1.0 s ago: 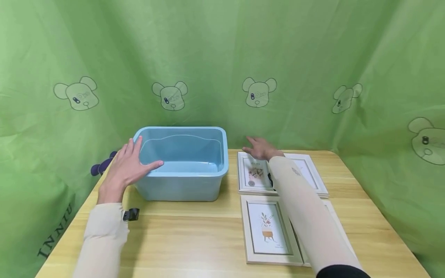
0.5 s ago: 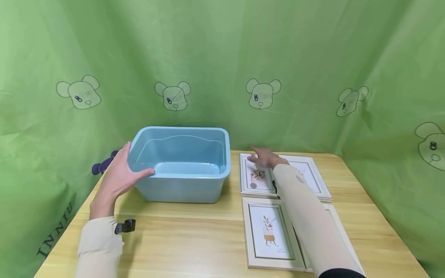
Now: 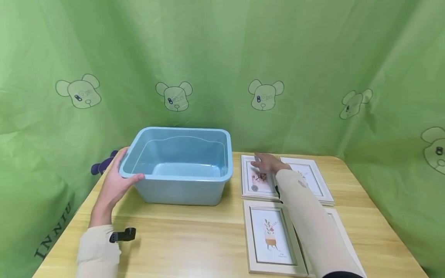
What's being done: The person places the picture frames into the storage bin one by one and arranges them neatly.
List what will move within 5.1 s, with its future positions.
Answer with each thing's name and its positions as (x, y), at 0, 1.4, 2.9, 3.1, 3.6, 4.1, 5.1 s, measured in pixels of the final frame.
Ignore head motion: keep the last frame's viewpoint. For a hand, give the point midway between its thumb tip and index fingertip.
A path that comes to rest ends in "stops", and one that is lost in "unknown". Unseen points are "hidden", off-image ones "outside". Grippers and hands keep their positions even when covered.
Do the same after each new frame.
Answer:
white picture frame with pink bouquet print: (260, 178) (260, 180) (268, 167) (267, 168) (268, 172) (269, 173) (271, 156)

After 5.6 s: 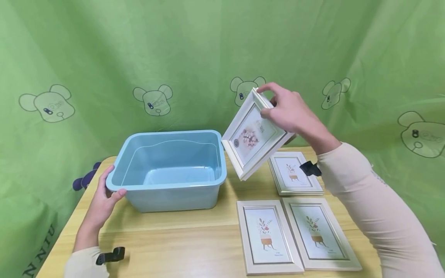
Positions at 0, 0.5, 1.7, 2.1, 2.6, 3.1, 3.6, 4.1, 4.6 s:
white picture frame with pink bouquet print: (254, 134) (246, 129) (222, 130) (218, 136) (214, 142) (211, 147) (213, 154) (212, 157) (213, 158)
right hand: (270, 102) (262, 95) (235, 99) (230, 106) (222, 114) (216, 119) (217, 131) (218, 137) (219, 137)

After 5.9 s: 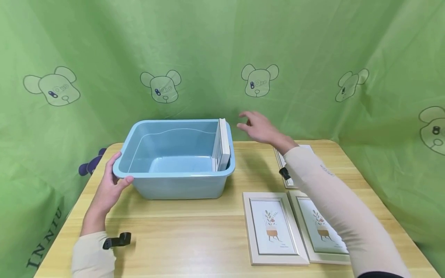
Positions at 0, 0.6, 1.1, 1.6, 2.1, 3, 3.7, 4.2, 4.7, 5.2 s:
white picture frame with potted plant print: (287, 170) (287, 170) (287, 170) (287, 170) (287, 170) (287, 170) (300, 165) (304, 162) (307, 160) (309, 159)
right hand: (249, 120) (275, 130) (291, 139) (292, 145) (293, 147) (295, 147) (299, 143) (301, 137) (305, 135) (314, 136)

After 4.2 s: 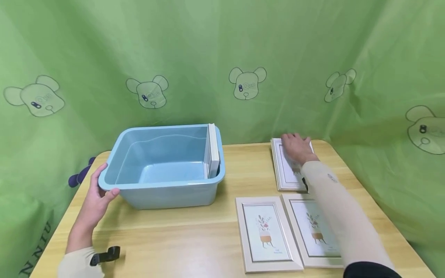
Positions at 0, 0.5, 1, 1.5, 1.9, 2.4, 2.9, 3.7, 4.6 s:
white picture frame with potted plant print: (293, 164) (297, 163) (298, 162) (301, 164) (302, 167) (304, 171) (299, 167) (289, 152) (264, 122)
right hand: (292, 139) (296, 136) (304, 137) (306, 140) (310, 145) (316, 154) (311, 153) (299, 128) (297, 85)

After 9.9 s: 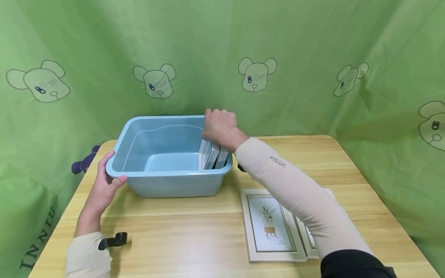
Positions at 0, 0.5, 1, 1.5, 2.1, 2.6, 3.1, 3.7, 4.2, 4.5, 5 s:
right hand: (221, 126) (219, 117) (234, 122) (241, 138) (248, 167) (264, 190) (271, 192) (271, 193) (272, 189) (274, 186) (280, 188)

